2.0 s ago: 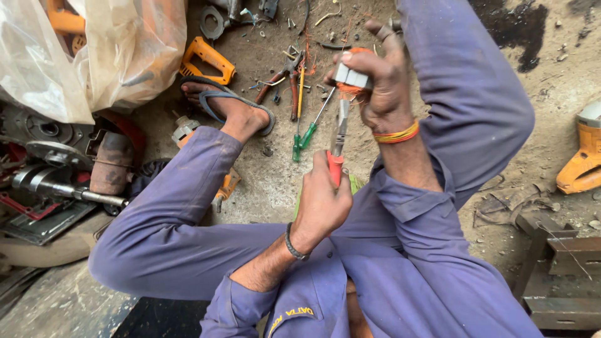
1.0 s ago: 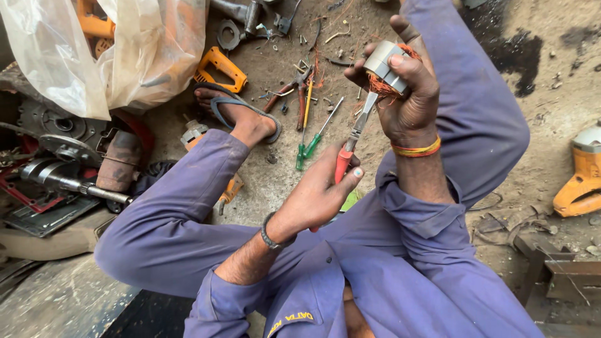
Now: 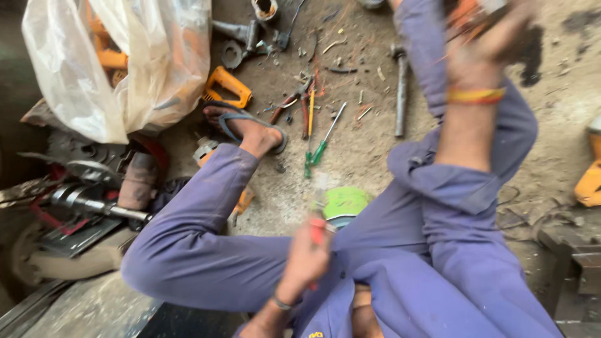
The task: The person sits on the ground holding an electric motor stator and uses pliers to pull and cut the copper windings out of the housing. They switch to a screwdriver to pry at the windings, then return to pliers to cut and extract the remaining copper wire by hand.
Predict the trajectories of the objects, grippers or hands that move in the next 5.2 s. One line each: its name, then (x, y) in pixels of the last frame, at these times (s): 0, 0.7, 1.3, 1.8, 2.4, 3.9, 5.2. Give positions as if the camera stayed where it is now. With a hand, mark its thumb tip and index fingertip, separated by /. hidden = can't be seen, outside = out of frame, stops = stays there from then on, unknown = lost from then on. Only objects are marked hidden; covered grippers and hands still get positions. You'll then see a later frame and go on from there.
motor stator with copper windings: (477, 13) (368, 82) (366, 88) (414, 53) (393, 58) (472, 49) (464, 48)
red-handled pliers: (317, 225) (330, 139) (315, 145) (339, 131) (357, 128) stops
long yellow-shaft screwdriver with green handle: (311, 122) (311, 122) (311, 122) (311, 122) (311, 119) (457, 135) (438, 118)
left hand: (332, 226)/(329, 222) (356, 176)/(356, 158) (336, 183)/(322, 158) (349, 157)/(337, 147) (323, 152)/(320, 153) (351, 231)/(357, 203) (358, 175)/(359, 170)
right hand: outside (373, 74)/(369, 43) (333, 120)/(372, 42) (418, 77)/(437, 12) (419, 35)/(390, 40) (517, 17)/(482, 9) (509, 22)/(473, 18)

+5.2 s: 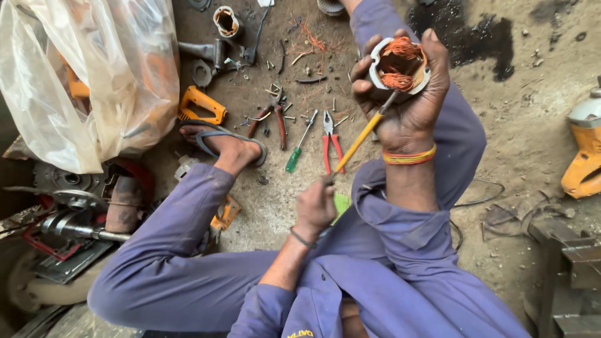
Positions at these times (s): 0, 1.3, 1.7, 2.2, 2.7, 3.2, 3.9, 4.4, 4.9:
motor stator with copper windings: (399, 66) (309, 97) (266, 152) (260, 166) (308, 103) (305, 121) (414, 55) (383, 90) (400, 89)
long yellow-shaft screwdriver with green handle: (351, 152) (218, 200) (178, 218) (138, 207) (123, 252) (193, 215) (171, 192) (212, 156) (253, 179)
left hand: (329, 187)/(330, 181) (168, 290)/(193, 267) outside/(97, 295) outside/(67, 237) outside/(284, 300) (120, 295)/(179, 289) (308, 306)/(304, 266) (303, 196)/(294, 175) (294, 210)/(288, 222)
right hand: (437, 38)/(403, 36) (295, 131)/(284, 91) (265, 179)/(249, 144) (262, 198)/(249, 153) (325, 85)/(302, 91) (319, 98)/(296, 110) (473, 32)/(426, 26) (415, 40)/(377, 71) (487, 51)/(420, 71)

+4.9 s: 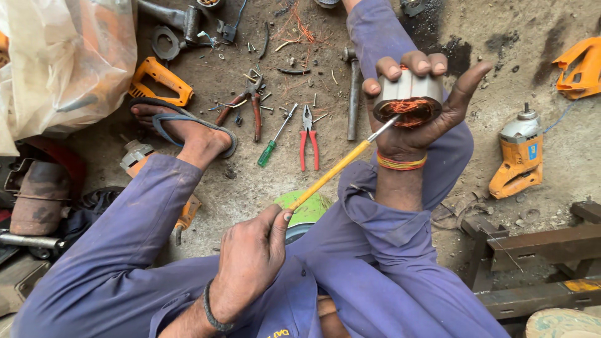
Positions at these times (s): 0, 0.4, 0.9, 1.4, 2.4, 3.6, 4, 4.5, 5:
motor stator with copper windings: (408, 97) (408, 112) (370, 130) (372, 120) (378, 95) (379, 86) (356, 76) (362, 92) (319, 131)
long yellow-shaft screwdriver with green handle: (315, 188) (304, 195) (283, 202) (291, 202) (278, 199) (238, 176) (276, 127) (294, 146) hidden
left hand: (286, 212)/(276, 225) (288, 218)/(273, 228) (266, 219)/(261, 227) (274, 219)/(258, 239) (266, 222)/(248, 235) (224, 210)/(215, 223) (274, 161)/(277, 168) (290, 171)/(291, 168) (293, 150)/(290, 129)
right hand: (491, 73)/(437, 83) (503, 106)/(423, 104) (424, 90)/(365, 127) (387, 107)/(368, 109) (402, 60)/(373, 69) (415, 54)/(378, 49) (398, 72)/(356, 49) (399, 70)/(334, 67) (341, 100)/(302, 109)

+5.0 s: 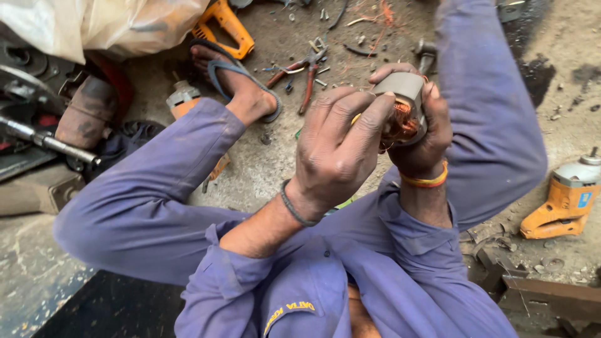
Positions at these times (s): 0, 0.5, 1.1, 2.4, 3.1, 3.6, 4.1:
motor stator with copper windings: (399, 110) (387, 112) (419, 94) (489, 95) (499, 94) (460, 104) (431, 103)
red-handled pliers: (357, 120) (357, 120) (357, 120) (357, 120) (358, 136) (422, 164) (390, 156)
left hand: (376, 121)/(389, 94) (363, 114)/(358, 95) (308, 112)/(308, 101) (323, 124)/(319, 119) (355, 142)/(354, 149) (349, 206)/(387, 179) (344, 193)/(372, 156)
right hand: (439, 81)/(386, 82) (420, 88)/(374, 86) (441, 76)/(383, 80) (544, 77)/(525, 68) (553, 70)/(537, 73) (499, 61)/(464, 76) (458, 61)/(431, 78)

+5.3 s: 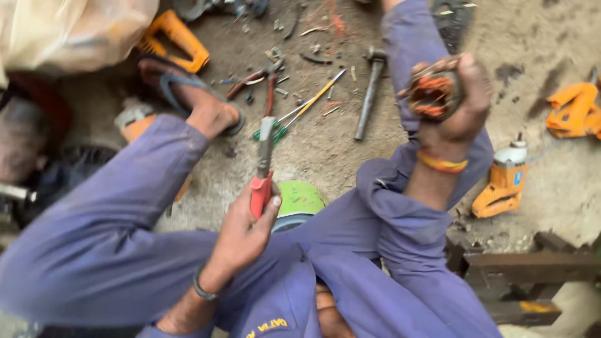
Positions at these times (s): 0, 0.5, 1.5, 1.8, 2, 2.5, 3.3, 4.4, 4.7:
motor stator with copper windings: (434, 94) (386, 106) (402, 99) (410, 105) (407, 91) (418, 96) (375, 123) (313, 114) (296, 109)
red-handled pliers: (264, 174) (341, 162) (315, 168) (312, 155) (289, 140) (305, 133) (345, 152) stops
left hand: (280, 202)/(279, 195) (334, 199)/(332, 157) (311, 207)/(305, 188) (287, 203)/(289, 146) (279, 177)/(279, 137) (307, 161)/(297, 129) (377, 164)/(374, 109) (275, 86)/(322, 98) (268, 78)/(303, 101)
right hand: (475, 65)/(456, 71) (425, 64)/(390, 83) (434, 57)/(411, 72) (445, 71)/(420, 80) (447, 70)/(417, 74) (480, 79)/(405, 44) (395, 73)/(356, 103) (399, 89)/(387, 105) (416, 93)/(408, 113)

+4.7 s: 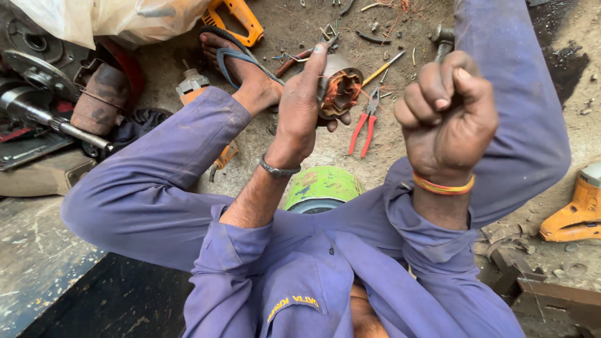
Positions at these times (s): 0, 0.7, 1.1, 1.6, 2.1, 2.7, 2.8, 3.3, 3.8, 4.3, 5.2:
motor stator with copper windings: (338, 88) (365, 109) (383, 91) (382, 93) (372, 92) (394, 92) (382, 89) (431, 87) (411, 79) (374, 93) (357, 101)
left hand: (312, 52)/(348, 80) (334, 59)/(357, 60) (381, 127)/(385, 87) (383, 131)/(376, 102) (367, 106)/(364, 97) (396, 122)/(392, 118) (398, 124)/(395, 134) (434, 124)/(432, 71) (406, 74)/(407, 109) (334, 76)/(330, 119) (310, 90)/(262, 44)
right hand: (484, 79)/(469, 102) (329, 143)/(351, 60) (356, 91)/(386, 50) (350, 101)/(383, 57) (346, 95)/(372, 59) (398, 73)/(381, 73) (402, 61)/(387, 62) (460, 51)/(431, 45) (426, 41)/(403, 52) (380, 63)/(365, 70) (310, 127)/(362, 67)

